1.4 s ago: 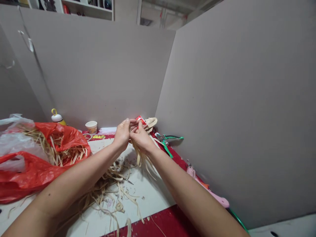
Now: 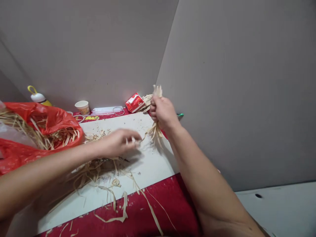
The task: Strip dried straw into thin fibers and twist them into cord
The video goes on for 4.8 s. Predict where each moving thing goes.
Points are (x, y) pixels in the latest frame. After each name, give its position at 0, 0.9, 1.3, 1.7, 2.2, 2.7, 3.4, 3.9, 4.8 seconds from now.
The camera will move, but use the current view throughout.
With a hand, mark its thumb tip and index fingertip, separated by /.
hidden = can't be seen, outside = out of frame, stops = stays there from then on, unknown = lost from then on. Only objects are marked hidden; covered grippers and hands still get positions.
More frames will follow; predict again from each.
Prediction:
bundle of dried straw strips: (157, 117) (134, 126) (139, 116) (165, 111) (152, 123) (154, 121) (155, 117) (149, 124) (155, 114)
thin straw strand: hidden hidden hidden hidden (118, 121) (119, 112) hidden hidden hidden
left hand: (137, 142)/(141, 138) (108, 121)/(105, 125) (115, 132)/(114, 134) (124, 148)/(125, 147) (116, 120)/(117, 122) (110, 116)/(115, 113) (108, 109)/(108, 105) (113, 127)/(108, 131) (108, 131)/(107, 135)
right hand: (148, 92)/(152, 105) (126, 110)/(128, 107) (136, 99)/(136, 111) (168, 80)/(168, 98) (139, 102)/(143, 111) (141, 102)/(142, 109) (141, 101)/(143, 108) (134, 104)/(135, 112) (148, 93)/(150, 100)

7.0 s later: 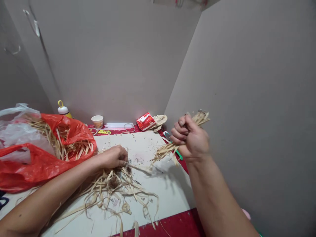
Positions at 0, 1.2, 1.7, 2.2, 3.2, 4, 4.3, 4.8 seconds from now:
bundle of dried straw strips: (181, 138) (171, 134) (171, 141) (162, 149) (146, 154) (148, 151) (148, 149) (157, 144)
left hand: (126, 164)/(126, 163) (128, 152)/(127, 152) (120, 150)/(111, 155) (118, 146)/(119, 143) (123, 137)/(123, 134) (131, 143)/(128, 145) (132, 144)/(128, 146) (132, 147)/(128, 147)
right hand: (184, 113)/(183, 126) (176, 117)/(175, 126) (167, 121)/(162, 121) (154, 126)/(152, 131) (136, 138)/(139, 140) (141, 135)/(146, 139) (148, 130)/(149, 136) (160, 123)/(161, 129)

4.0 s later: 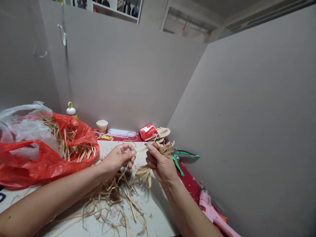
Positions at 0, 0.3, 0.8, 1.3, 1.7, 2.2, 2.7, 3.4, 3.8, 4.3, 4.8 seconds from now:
bundle of dried straw strips: (155, 162) (155, 160) (164, 156) (153, 164) (143, 170) (194, 151) (183, 156) (162, 163) (140, 172) (183, 151) (179, 154)
left hand: (139, 152)/(134, 153) (139, 153)/(135, 154) (138, 155)/(133, 156) (132, 142)/(128, 147) (138, 152)/(133, 155) (139, 183)/(141, 183) (140, 184)/(142, 184) (138, 153)/(136, 153) (134, 154)/(136, 148) (125, 159)/(127, 159) (121, 160)/(119, 162)
right hand: (149, 145)/(153, 150) (157, 142)/(156, 147) (169, 136)/(168, 142) unknown

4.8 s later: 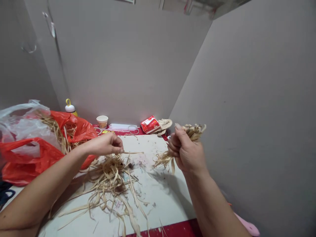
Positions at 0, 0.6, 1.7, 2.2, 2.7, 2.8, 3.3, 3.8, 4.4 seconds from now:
bundle of dried straw strips: (180, 145) (141, 155) (166, 153) (153, 160) (159, 148) (164, 145) (173, 149) (166, 149) (181, 142)
flat straw strip: hidden hidden (121, 150) (131, 146) (142, 149) hidden hidden hidden hidden
left hand: (122, 154)/(120, 157) (135, 148)/(132, 153) (123, 151)/(122, 152) (132, 148)/(129, 146) (135, 157)/(133, 156) (131, 157)/(130, 157) (124, 168)/(127, 171) (128, 145)/(125, 148) (131, 153)/(128, 155)
right hand: (174, 125)/(182, 141) (133, 157)/(137, 165) (158, 131)/(161, 140) (138, 143)/(139, 143) (159, 132)/(157, 135) (167, 128)/(165, 132) (168, 126)/(164, 132) (166, 129)/(163, 133) (188, 122)/(182, 127)

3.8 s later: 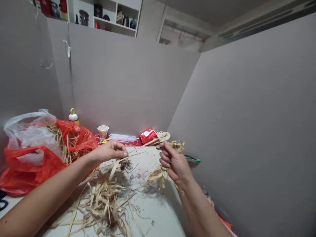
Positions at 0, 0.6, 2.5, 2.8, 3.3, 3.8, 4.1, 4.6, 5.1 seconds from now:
bundle of dried straw strips: (165, 163) (179, 156) (165, 167) (164, 167) (146, 182) (173, 163) (164, 170) (145, 185) (140, 200)
left hand: (129, 156)/(126, 159) (131, 165)/(128, 167) (105, 162)/(108, 161) (105, 162)/(102, 165) (135, 172)/(145, 171) (93, 179)/(92, 184) (83, 199)/(79, 201) (113, 163)/(103, 172) (131, 208)/(128, 212)
right hand: (165, 142)/(163, 146) (185, 137)/(180, 142) (156, 148)/(160, 153) (154, 148)/(158, 154) (142, 156)/(135, 162) (167, 143)/(165, 143) (158, 146)/(161, 158) (134, 164)/(133, 172) (134, 165)/(128, 166)

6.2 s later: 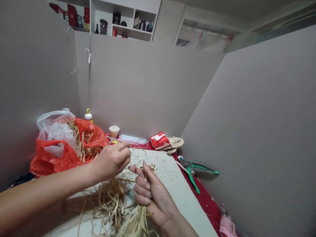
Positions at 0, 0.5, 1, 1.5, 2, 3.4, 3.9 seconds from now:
bundle of dried straw strips: (141, 203) (157, 179) (179, 178) (178, 188) (162, 195) (176, 178) (201, 177)
left hand: (128, 156)/(127, 159) (132, 179)/(132, 181) (119, 171)/(122, 172) (83, 202)/(76, 204) (108, 148)/(106, 155) (117, 167)/(117, 172) (101, 188)/(99, 188)
right hand: (145, 163)/(133, 169) (162, 156)/(155, 156) (178, 153)/(176, 155) (188, 147)/(194, 165) (158, 165)/(156, 169) (177, 153)/(172, 157) (207, 145)/(210, 167)

